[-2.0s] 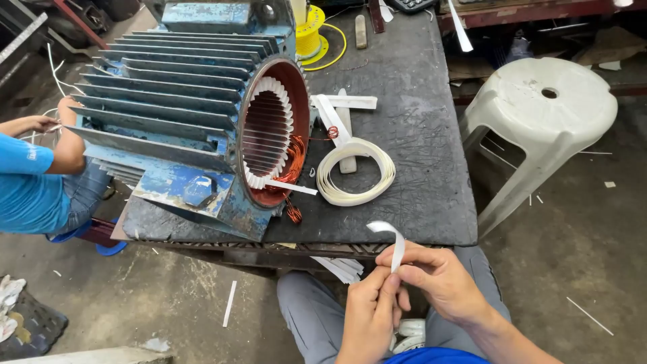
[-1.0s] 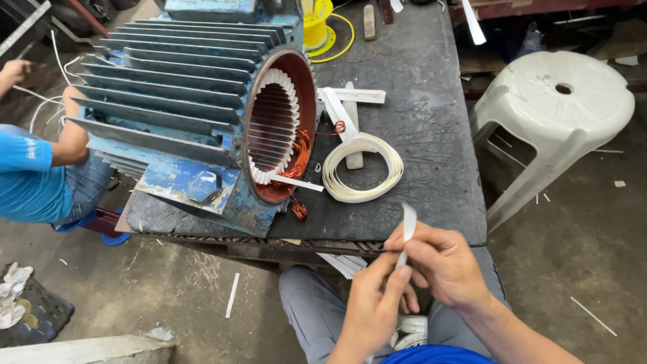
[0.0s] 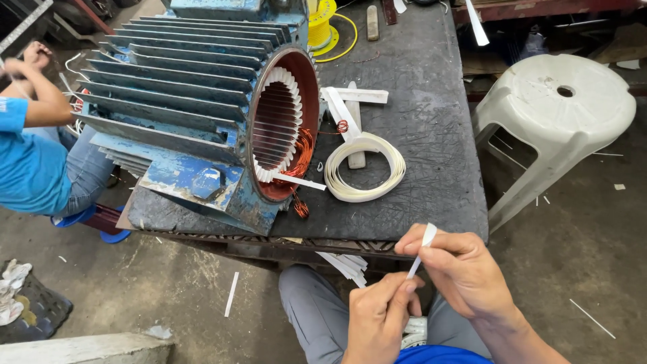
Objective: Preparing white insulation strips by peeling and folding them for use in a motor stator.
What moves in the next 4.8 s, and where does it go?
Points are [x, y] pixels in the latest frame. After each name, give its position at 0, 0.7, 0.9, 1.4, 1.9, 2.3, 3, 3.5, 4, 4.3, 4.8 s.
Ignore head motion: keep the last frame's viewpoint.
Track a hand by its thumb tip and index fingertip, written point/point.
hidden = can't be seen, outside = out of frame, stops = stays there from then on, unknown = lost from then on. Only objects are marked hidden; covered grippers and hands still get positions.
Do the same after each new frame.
white insulation strip: [412, 271] [382, 288] [323, 311] [325, 257] hidden hidden hidden hidden hidden hidden hidden
white insulation strip: hidden hidden hidden hidden hidden hidden hidden [361, 149] [364, 309] [332, 293] [342, 305]
left hand: [412, 282]/[424, 287] [382, 305]/[399, 314] [307, 292]/[318, 286] [304, 256]/[290, 256] [329, 259]/[316, 258] [332, 248]/[313, 246] [323, 300]/[324, 296] [337, 293]/[342, 292] [352, 283]/[375, 276] [382, 269]/[395, 280] [413, 294]/[402, 278]
right hand: [424, 253]/[410, 252] [586, 173]/[548, 164] [383, 324]/[372, 320] [350, 252]/[348, 246] [349, 258]/[351, 250] [344, 267]/[342, 263] [367, 190]/[368, 176] [372, 173]/[372, 170] [394, 324]/[393, 328] [424, 296]/[413, 286] [399, 287]/[396, 273]

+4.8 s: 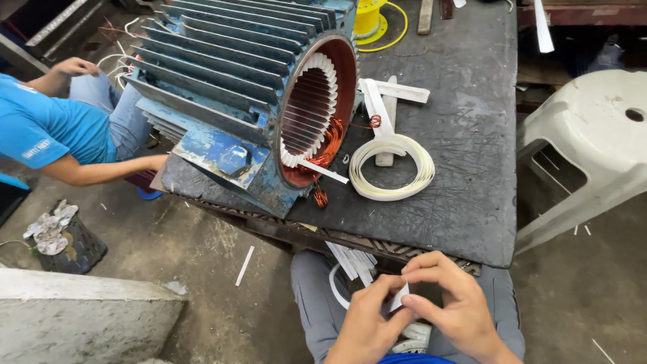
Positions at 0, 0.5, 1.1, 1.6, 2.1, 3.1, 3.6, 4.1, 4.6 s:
white insulation strip: [346, 302] [337, 284] [345, 292] [336, 289] [323, 304] [341, 359] [338, 351] [386, 317] [354, 249]
left hand: [419, 305]/[411, 287] [400, 293]/[403, 295] [409, 286]/[410, 290] [419, 288]/[414, 290] [421, 297]/[428, 290] [403, 309]/[406, 305] [395, 301]/[398, 314] [395, 314]/[400, 319] [407, 287]/[407, 284]
right hand: [405, 296]/[404, 282] [398, 291]/[394, 287] [412, 280]/[410, 277] [439, 286]/[432, 283] [437, 293]/[432, 287] [416, 275]/[415, 276] [393, 299]/[388, 295] [552, 230]/[524, 231] [424, 292]/[426, 287]

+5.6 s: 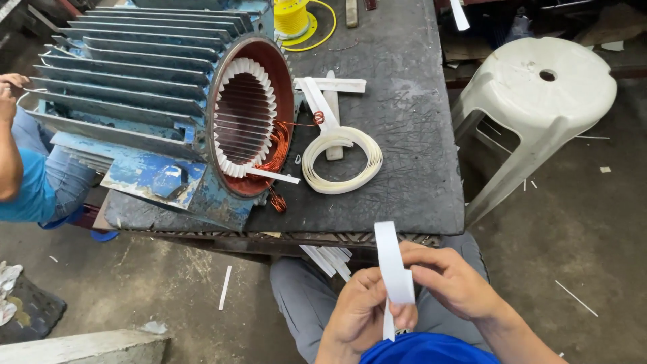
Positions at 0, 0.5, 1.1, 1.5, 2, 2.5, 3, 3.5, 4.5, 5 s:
white insulation strip: [387, 248] [382, 227] [375, 230] [400, 222] [426, 214] [399, 232] [404, 247] [416, 241] [405, 249] [408, 257]
left hand: [383, 283]/[398, 306] [402, 278]/[419, 288] [392, 278]/[398, 306] [399, 291]/[412, 306] [397, 310]/[408, 326] [393, 278]/[404, 300] [391, 278]/[396, 306] [398, 294]/[412, 306] [394, 277]/[408, 286] [393, 299]/[406, 309]
right hand: [409, 271]/[390, 271] [396, 272]/[391, 276] [391, 278]/[382, 274] [397, 269]/[390, 271] [412, 251]/[404, 250] [390, 269]/[383, 271] [390, 275]/[379, 272] [406, 263]/[398, 261] [397, 267]/[384, 267] [417, 242]/[405, 240]

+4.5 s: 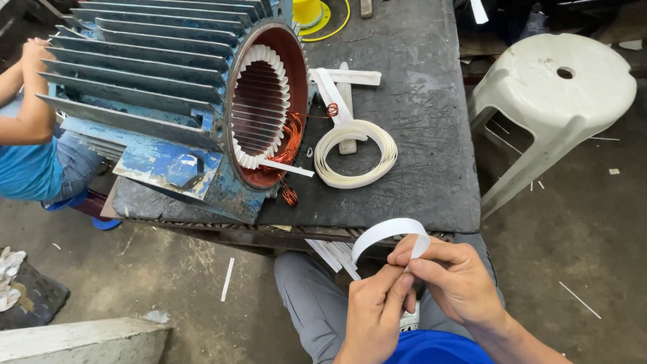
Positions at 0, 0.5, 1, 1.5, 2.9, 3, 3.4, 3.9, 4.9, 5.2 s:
white insulation strip: [419, 246] [422, 254] [401, 249] [418, 247] [402, 247] [405, 246] [403, 268] [328, 337] [297, 232] hidden
left hand: [407, 274]/[421, 283] [405, 296]/[418, 306] [400, 259]/[416, 269] [406, 267]/[417, 284] [401, 260]/[409, 280] [402, 262]/[414, 276] [399, 280]/[412, 290] [390, 318]/[387, 328] [294, 237]/[291, 249] [306, 228]/[283, 225]
right hand: [410, 264]/[396, 264] [431, 239]/[419, 236] [407, 257]/[387, 246] [406, 255]/[393, 253] [400, 251]/[390, 254] [400, 251]/[390, 250] [419, 230]/[407, 234] [401, 320]/[386, 312] [349, 302]/[350, 298] [386, 221]/[381, 208]

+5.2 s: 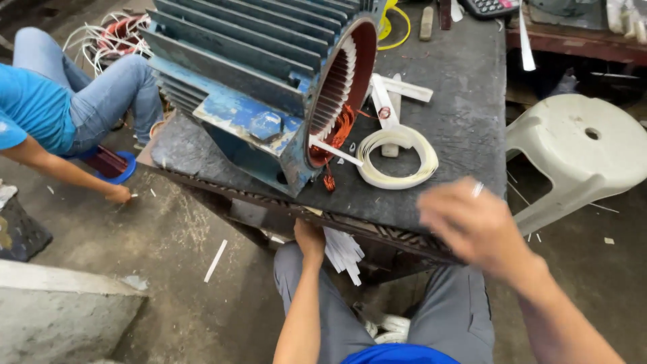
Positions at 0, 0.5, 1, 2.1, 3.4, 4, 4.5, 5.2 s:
white insulation strip: hidden hidden [426, 136] [421, 315] [388, 333] [416, 276] [413, 270] [410, 278]
left hand: [316, 220]/[293, 212] [316, 219]/[310, 217] [321, 222]/[310, 215] [396, 262]/[414, 284] [424, 278]/[422, 289] [416, 277]/[423, 283] [407, 279]/[412, 283] [410, 283]/[413, 293]
right hand: [424, 218]/[421, 206] [410, 181]/[411, 179] [424, 172]/[428, 168] [439, 297]/[426, 280] [421, 259]/[410, 264] [436, 262]/[413, 253] [413, 269]/[399, 270] [415, 269]/[400, 272]

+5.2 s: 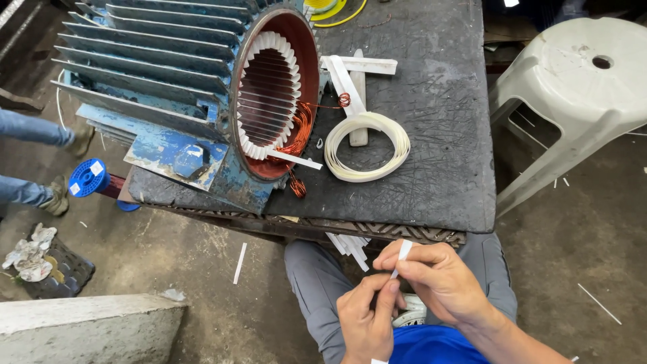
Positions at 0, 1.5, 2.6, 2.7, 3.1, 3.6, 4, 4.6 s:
white insulation strip: [394, 275] [406, 292] [405, 282] [402, 285] [390, 269] [399, 276] [397, 278] [380, 285]
left hand: [394, 280]/[400, 289] [404, 299]/[415, 310] [404, 289]/[416, 299] [397, 293]/[409, 302] [388, 272]/[396, 284] [404, 280]/[408, 283] [402, 283]/[402, 283] [403, 285]/[395, 276]
right hand: [398, 265]/[384, 269] [505, 190]/[510, 210] [414, 260]/[417, 266] [444, 240]/[452, 239] [393, 270]/[389, 270] [416, 258]/[409, 255] [419, 252]/[412, 248] [394, 269]/[386, 270]

